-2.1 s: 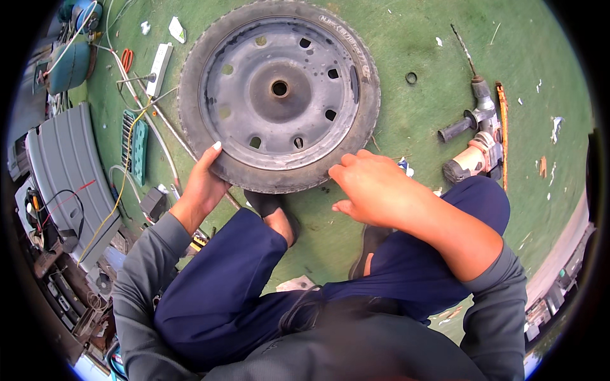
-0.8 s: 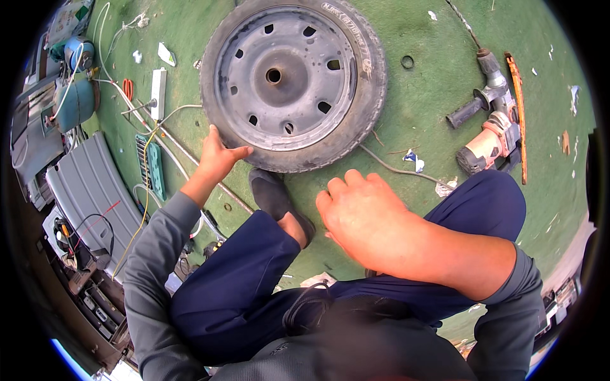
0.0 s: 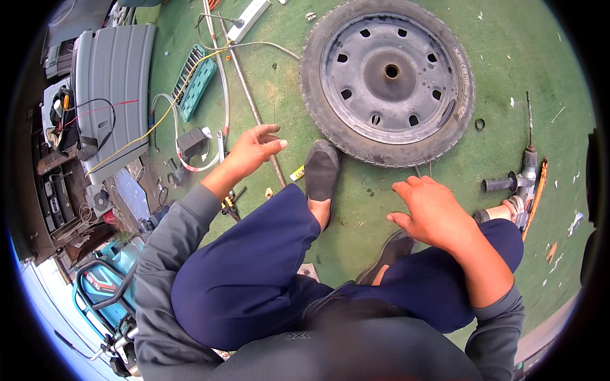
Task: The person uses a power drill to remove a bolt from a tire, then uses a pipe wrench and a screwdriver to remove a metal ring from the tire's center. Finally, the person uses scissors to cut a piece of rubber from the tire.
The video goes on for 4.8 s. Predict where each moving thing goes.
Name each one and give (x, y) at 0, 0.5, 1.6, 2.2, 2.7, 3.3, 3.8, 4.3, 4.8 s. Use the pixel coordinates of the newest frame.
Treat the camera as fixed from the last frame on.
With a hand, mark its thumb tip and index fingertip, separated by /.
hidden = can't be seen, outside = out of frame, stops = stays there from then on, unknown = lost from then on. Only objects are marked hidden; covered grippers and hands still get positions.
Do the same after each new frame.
gray steel wheel with tire: (389, 78) (389, 78) (391, 78) (387, 76) (390, 76) (391, 79) (395, 70) (401, 78) (400, 80)
small yellow blade case: (297, 173) (297, 173) (299, 159) (254, 174) stops
left hand: (286, 143)/(278, 129) (304, 187)/(297, 180) (308, 160)/(300, 165) (265, 179)/(264, 182) (275, 196)/(275, 198) (287, 217)/(288, 220) (292, 182)/(290, 180) (341, 174)/(337, 165) (296, 123)/(292, 114)
right hand: (394, 218)/(403, 196) (413, 184)/(418, 163) (403, 163)/(408, 140) (407, 165)/(420, 152) (405, 164)/(419, 150) (403, 162)/(415, 145) (403, 166)/(414, 144) (405, 172)/(418, 153) (403, 173)/(415, 156)

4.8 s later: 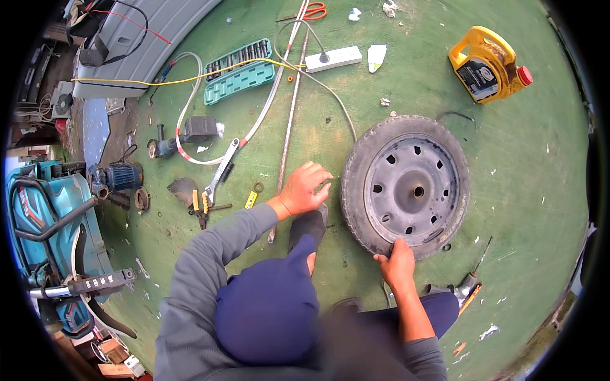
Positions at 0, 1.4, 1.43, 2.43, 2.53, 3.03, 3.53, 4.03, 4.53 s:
orange-handled scissors: (308, 13) (463, 124) (456, 160) (438, 213) (436, 209) (429, 202) (426, 196) (437, 192) (432, 198)
left hand: (328, 186)/(331, 178) (443, 141)/(460, 135) (433, 173)/(452, 169) (357, 190)/(365, 161) (354, 181)/(342, 143) (356, 195)/(340, 162) (356, 193)/(340, 166) (357, 192)/(342, 168) (353, 193)/(337, 164)
right hand: (379, 260)/(395, 251) (423, 220)/(408, 212) (433, 224)/(412, 210) (428, 214)/(429, 219) (427, 208)/(429, 214) (421, 201)/(422, 208) (423, 206)/(424, 206) (424, 199)/(427, 199) (422, 201)/(427, 204)

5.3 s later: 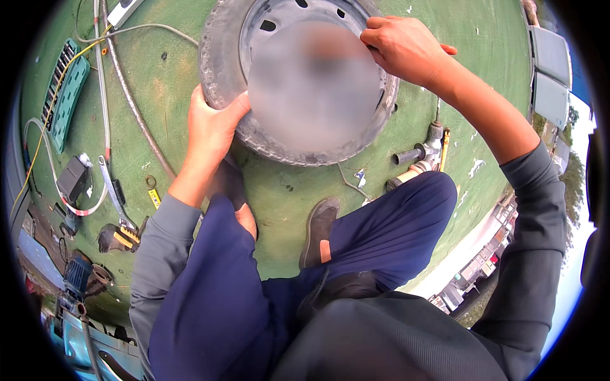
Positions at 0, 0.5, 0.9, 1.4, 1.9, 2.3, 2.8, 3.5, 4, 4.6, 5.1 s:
gray steel wheel with tire: (305, 65) (307, 66) (309, 65) (309, 63) (307, 63) (306, 81) (307, 85) (308, 85) (304, 83) (310, 83) (317, 92)
orange-handled scissors: (372, 48) (368, 46) (364, 44) (374, 56) (375, 59) (346, 51) (335, 64) (367, 98) (362, 93) (355, 96) (347, 101)
left hand: (255, 92)/(231, 78) (258, 89)/(230, 74) (263, 88)/(231, 70) (269, 92)/(226, 68) (268, 101)/(225, 71) (265, 147)/(237, 127) (241, 94)/(209, 73) (241, 97)/(212, 79) (241, 96)/(207, 78) (241, 97)/(214, 80) (247, 124)/(221, 109)
right hand: (373, 50)/(375, 45) (369, 43)/(369, 41) (372, 40)/(375, 39) (372, 55)/(377, 54) (361, 60)/(373, 62) (350, 57)/(357, 51) (353, 71)/(353, 73) (347, 89)/(353, 88) (335, 87)/(341, 90) (340, 93)/(353, 96) (345, 107)/(351, 107)

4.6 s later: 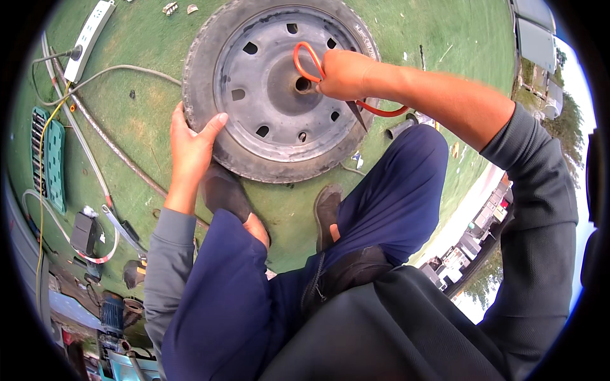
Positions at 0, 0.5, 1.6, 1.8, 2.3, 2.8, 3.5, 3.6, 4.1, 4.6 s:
gray steel wheel with tire: (290, 86) (294, 94) (296, 103) (294, 104) (291, 105) (285, 105) (292, 97) (297, 98) (299, 97) (302, 102)
orange-handled scissors: (338, 88) (331, 94) (330, 136) (319, 137) (321, 140) (307, 145) (317, 135) (319, 134) (331, 124) (352, 111)
left hand: (222, 116)/(190, 101) (235, 140)/(205, 128) (219, 114)/(199, 89) (217, 114)/(195, 88) (214, 112)/(192, 88) (210, 111)/(186, 87) (220, 101)/(188, 66) (224, 102)/(193, 66) (231, 106)/(207, 74) (234, 113)/(203, 87)
right hand: (322, 88)/(336, 87) (329, 101)/(336, 99) (323, 121)/(321, 127) (320, 124)/(316, 129) (315, 123)/(318, 133) (308, 114)/(303, 128) (321, 117)/(317, 125) (322, 115)/(318, 124) (324, 116)/(326, 114) (352, 116)/(352, 108)

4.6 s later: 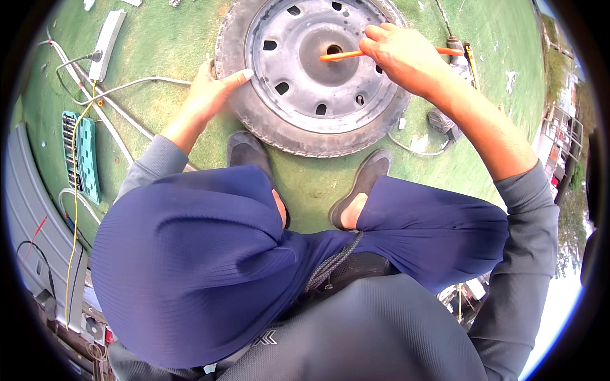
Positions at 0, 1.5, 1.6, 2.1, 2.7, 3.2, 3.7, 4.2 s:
gray steel wheel with tire: (322, 57) outside outside outside outside outside outside outside
orange-handled scissors: (374, 53) (442, 23) (434, 9) outside outside outside outside outside
right hand: (374, 59)/(373, 51) (434, 18)/(436, 18) (429, 10)/(433, 10) outside outside outside (437, 3)/(436, 0) (442, 14)/(429, 7)

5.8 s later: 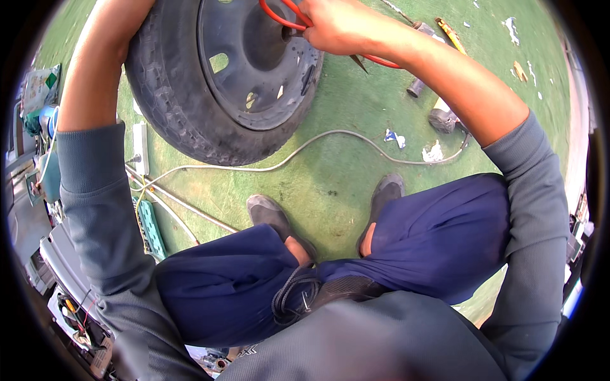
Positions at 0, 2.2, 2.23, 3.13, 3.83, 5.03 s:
gray steel wheel with tire: (240, 51) (268, 47) (265, 45) (262, 50) (255, 47) (255, 50)
orange-handled scissors: (324, 34) (355, 75) (358, 75) (440, 39) (356, 53) (338, 40)
right hand: (320, 37)/(316, 34) (325, 50)/(338, 62) (325, 49)/(340, 62) (334, 50)/(342, 52) (314, 45)/(312, 46) (301, 38)/(303, 35)

